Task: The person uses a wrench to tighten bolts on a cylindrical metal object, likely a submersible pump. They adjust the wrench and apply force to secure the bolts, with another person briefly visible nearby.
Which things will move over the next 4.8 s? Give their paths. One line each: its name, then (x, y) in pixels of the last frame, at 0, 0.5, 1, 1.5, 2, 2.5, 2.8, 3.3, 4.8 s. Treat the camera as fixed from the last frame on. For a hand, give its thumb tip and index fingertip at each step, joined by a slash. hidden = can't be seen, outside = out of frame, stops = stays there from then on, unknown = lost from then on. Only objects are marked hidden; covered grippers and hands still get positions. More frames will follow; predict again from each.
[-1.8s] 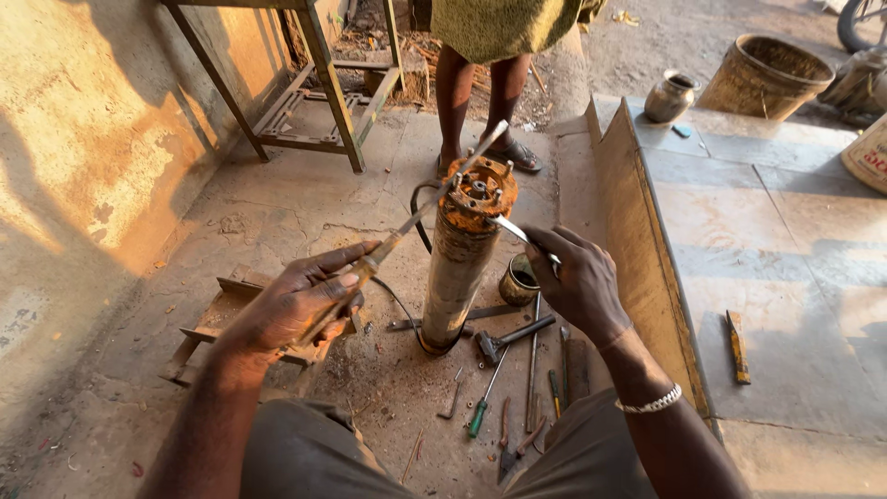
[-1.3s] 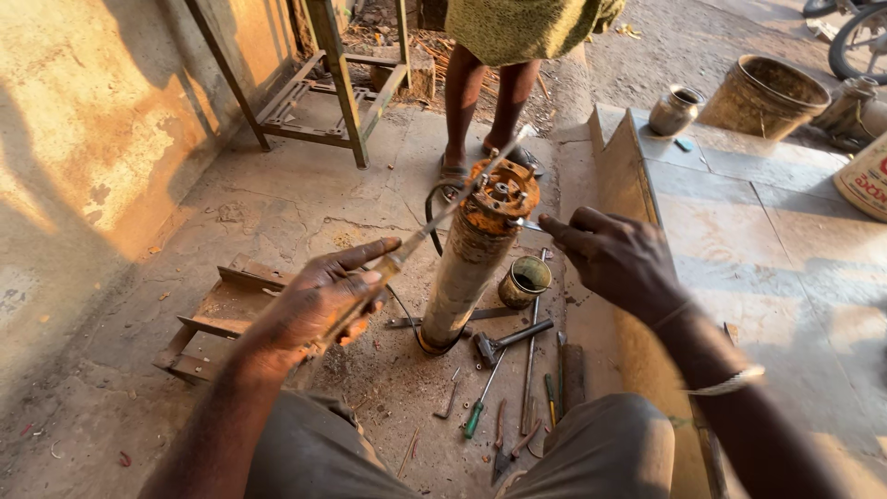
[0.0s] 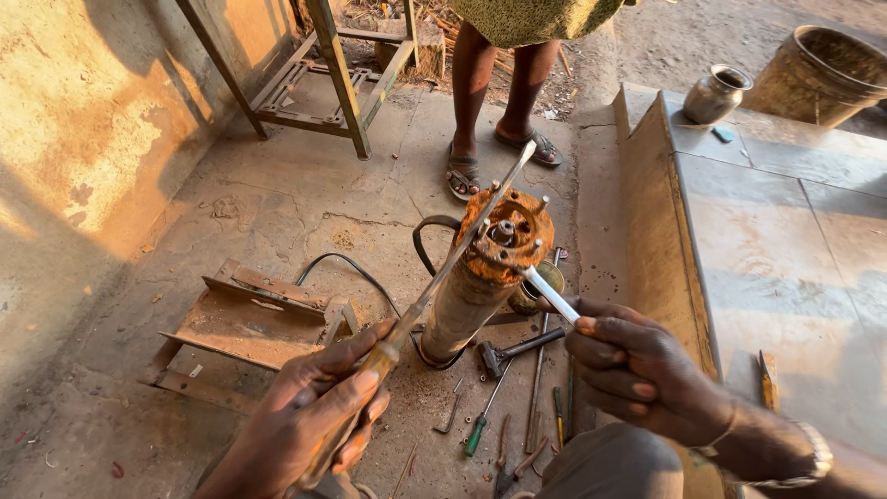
long screwdriver with yellowish handle: (420, 305) (413, 303) (432, 312) (457, 311) (458, 296) (484, 285) (480, 293) (472, 313) (466, 298)
silver wrench: (565, 309) (516, 302) (553, 303) (605, 269) (593, 277) (599, 293) (568, 284) (585, 302) (609, 290)
left hand: (369, 380)/(394, 343) (379, 382)/(397, 331) (402, 396)/(416, 333) (427, 394)/(438, 336) (423, 391)/(423, 340) (446, 395)/(448, 339) (459, 367)/(465, 317) (449, 390)/(456, 330) (432, 384)/(437, 331)
right hand: (591, 319)/(570, 317) (530, 311)/(506, 289) (564, 315)/(531, 302) (626, 275)/(591, 280) (615, 278)/(580, 288) (618, 320)/(600, 314) (578, 300)/(581, 318) (598, 312)/(561, 297) (632, 306)/(584, 303)

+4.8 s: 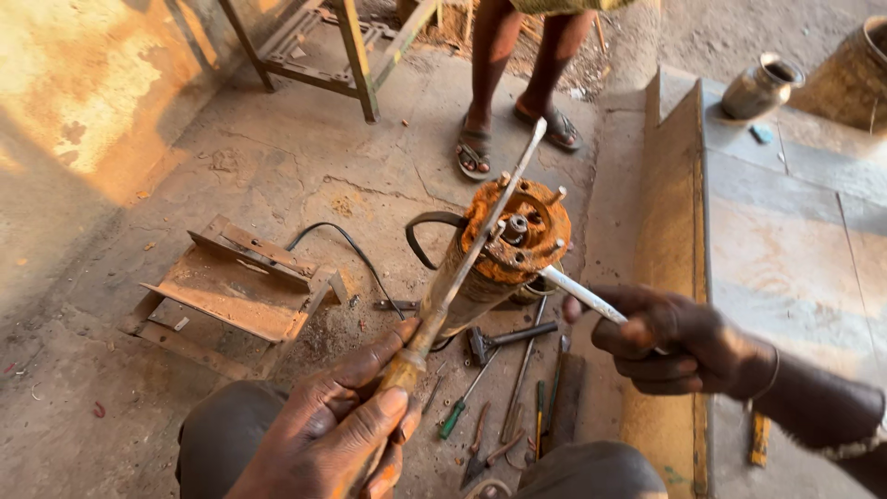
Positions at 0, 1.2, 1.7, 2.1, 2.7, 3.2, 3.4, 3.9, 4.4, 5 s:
long screwdriver with yellowish handle: (443, 302) (433, 320) (443, 313) (445, 312) (431, 321) (439, 313) (450, 316) (447, 313) (440, 324) (438, 323)
silver wrench: (603, 308) (592, 316) (594, 332) (558, 322) (582, 317) (569, 311) (559, 316) (577, 323) (604, 292) (589, 320)
left hand: (395, 396)/(409, 334) (393, 406)/(414, 327) (403, 393)/(424, 328) (413, 392)/(428, 325) (397, 404)/(426, 343) (410, 393)/(427, 325) (420, 394)/(442, 330) (411, 401)/(441, 342) (407, 409)/(437, 343) (403, 408)/(420, 335)
right hand: (626, 329)/(574, 319) (601, 317)/(567, 303) (627, 350)/(572, 331) (563, 349)/(552, 331) (591, 326)/(543, 321) (594, 312)/(579, 332) (575, 323)/(563, 342) (586, 335)/(542, 326) (623, 293)/(570, 297) (610, 322)/(589, 338)

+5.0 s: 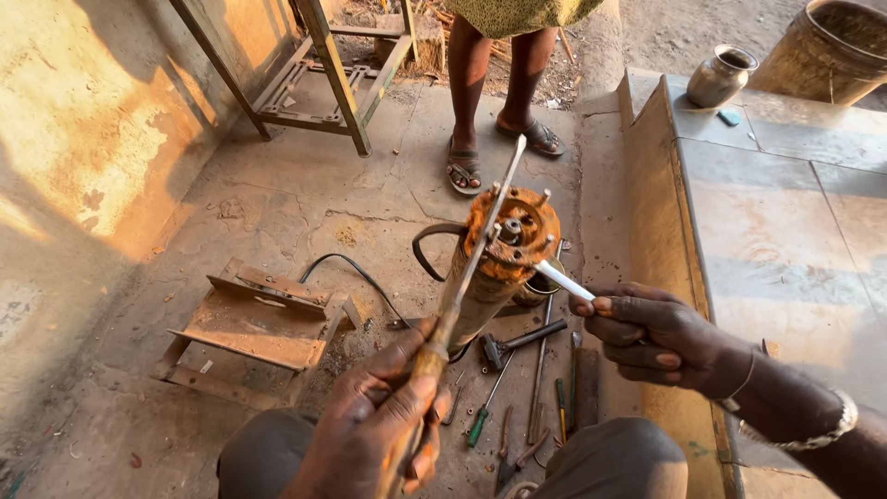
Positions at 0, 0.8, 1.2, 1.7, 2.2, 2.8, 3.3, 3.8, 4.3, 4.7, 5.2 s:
long screwdriver with yellowish handle: (450, 308) (445, 313) (446, 315) (449, 309) (454, 304) (458, 318) (459, 317) (457, 314) (451, 312) (404, 385) (310, 364)
silver wrench: (585, 295) (570, 303) (587, 283) (585, 294) (572, 299) (579, 295) (583, 287) (584, 298) (559, 298) (664, 331) (528, 217)
left hand: (428, 380)/(437, 322) (424, 376)/(442, 316) (425, 381)/(440, 322) (427, 379)/(439, 317) (437, 374)/(442, 317) (447, 385)/(457, 328) (443, 380)/(457, 324) (438, 377)/(454, 320) (437, 383)/(445, 325) (358, 493)/(378, 424) (296, 485)/(318, 395)
right hand: (604, 295)/(587, 311) (581, 311)/(546, 312) (602, 287)/(567, 305) (605, 309)/(581, 309) (581, 318)/(574, 315) (594, 299)/(553, 308) (595, 288)/(583, 309) (598, 317)/(583, 315) (567, 312)/(547, 314) (645, 340)/(632, 328) (498, 213)/(536, 172)

